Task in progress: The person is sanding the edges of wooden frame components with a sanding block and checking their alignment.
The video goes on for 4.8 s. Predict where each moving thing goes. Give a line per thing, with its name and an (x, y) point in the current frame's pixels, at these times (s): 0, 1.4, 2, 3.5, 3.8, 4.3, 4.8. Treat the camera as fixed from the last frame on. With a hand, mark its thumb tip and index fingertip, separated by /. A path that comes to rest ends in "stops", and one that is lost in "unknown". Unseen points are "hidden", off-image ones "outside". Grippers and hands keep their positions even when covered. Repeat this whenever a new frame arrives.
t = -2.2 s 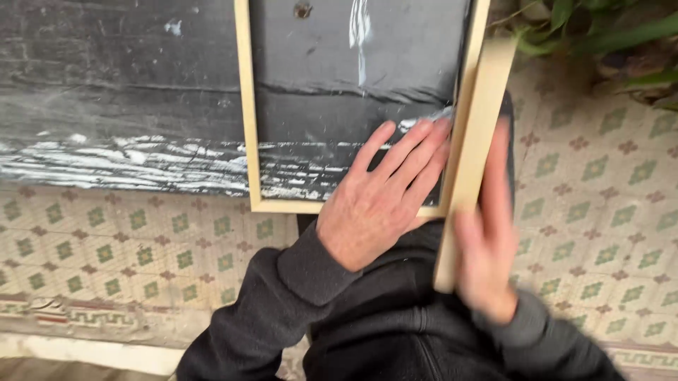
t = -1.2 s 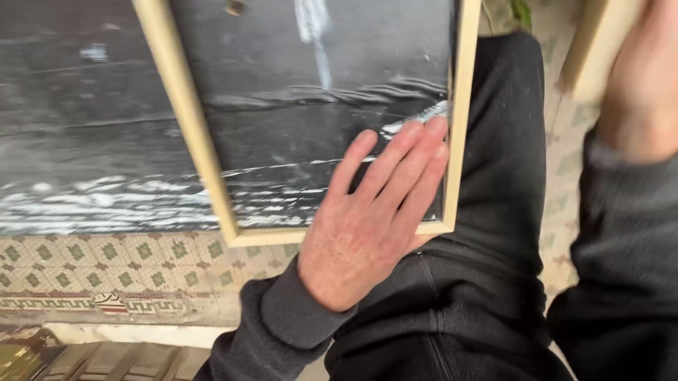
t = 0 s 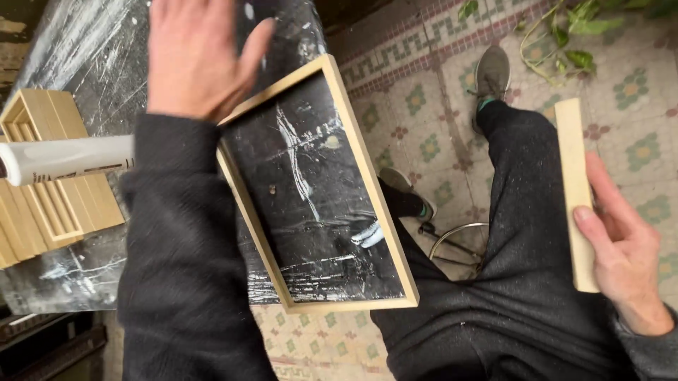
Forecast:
rectangular wooden frame: (316, 188) (338, 215) (305, 175) (291, 185) (303, 185) (311, 179) (321, 191)
long wooden sanding block: (577, 196) (568, 211) (444, 283) (409, 257) (410, 215) (377, 298) (401, 198)
right hand: (577, 208)/(594, 161) (575, 232)/(594, 174) (457, 313)/(454, 259) (415, 266)/(414, 206) (438, 233)/(405, 180) (398, 359)/(399, 249) (430, 254)/(424, 181)

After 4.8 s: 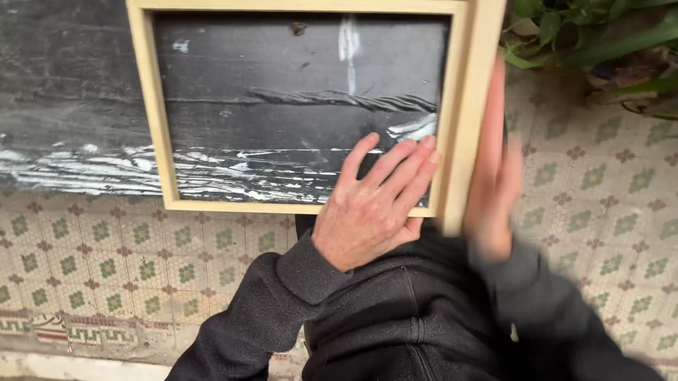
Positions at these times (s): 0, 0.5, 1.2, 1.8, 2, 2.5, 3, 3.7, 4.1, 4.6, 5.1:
rectangular wooden frame: (301, 106) (302, 98) (305, 87) (298, 96) (300, 90) (293, 110) (291, 89) (343, 83) (352, 84) (352, 88) (357, 74)
long wooden sanding block: (471, 106) (485, 38) (473, 124) (465, 90) (466, 153) (469, 63) (468, 53) (461, 59) (467, 103) outside (459, 24)
left hand: (414, 211)/(433, 147) (415, 209)/(437, 147) (417, 206)/(435, 141) (418, 211)/(435, 144) (422, 210)/(434, 138) (408, 209)/(431, 146) (410, 208)/(432, 143) (418, 206)/(427, 140) (425, 211)/(421, 144) (427, 211)/(413, 145) (418, 193)/(416, 130)
right hand: (518, 157)/(486, 99) (515, 57)/(494, 14) (457, 154)/(486, 94) (466, 118)/(487, 68) (454, 180)/(481, 116) (460, 100)/(493, 30) (462, 101)/(490, 36) (458, 126)/(482, 53) (462, 158)/(490, 92) (460, 66)/outside (451, 63)/(461, 3)

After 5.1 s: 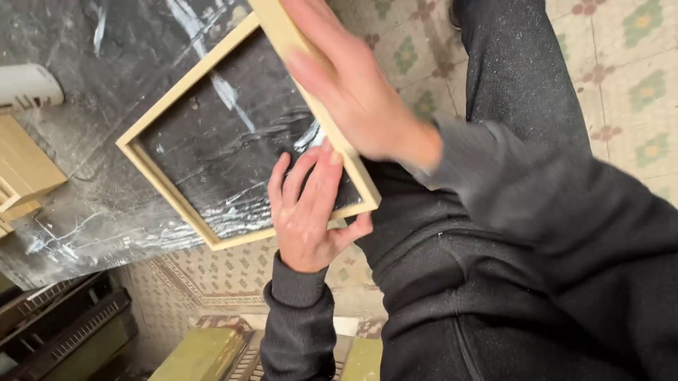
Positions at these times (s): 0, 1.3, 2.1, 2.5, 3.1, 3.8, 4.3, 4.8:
rectangular wooden frame: (246, 143) (231, 164) (239, 173) (237, 181) (234, 176) (243, 177) (232, 153) (249, 171)
long wooden sanding block: (297, 48) (319, 88) (309, 64) (298, 78) (340, 135) (285, 20) (474, 38) (473, 88)
left hand: (373, 202)/(333, 152) (365, 222)/(334, 172) (366, 231)/(339, 176) (366, 231)/(337, 179) (367, 233)/(330, 178) (367, 231)/(336, 178) (357, 216)/(335, 161) (350, 227)/(358, 202)
right hand: (309, 92)/(290, 22) (312, 122)/(326, 28) (318, 98)/(303, 11) (333, 120)/(299, 69) (335, 146)/(327, 69) (307, 37)/outside (477, 63)/outside (475, 107)/(489, 54)

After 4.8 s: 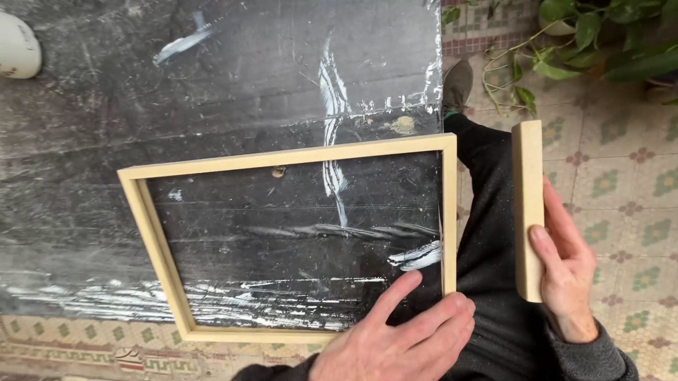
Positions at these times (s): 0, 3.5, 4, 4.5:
rectangular wooden frame: (302, 243) (288, 154) (410, 281) (426, 358)
long wooden sanding block: (529, 212) (546, 283) (592, 289) (580, 284)
left hand: (440, 348)/(461, 326) (241, 197)/(238, 182) (355, 282)/(342, 257) (384, 357)/(377, 336)
right hand: (531, 231)/(546, 188) (550, 301)/(571, 252) (591, 304)/(620, 257) (584, 298)/(602, 248)

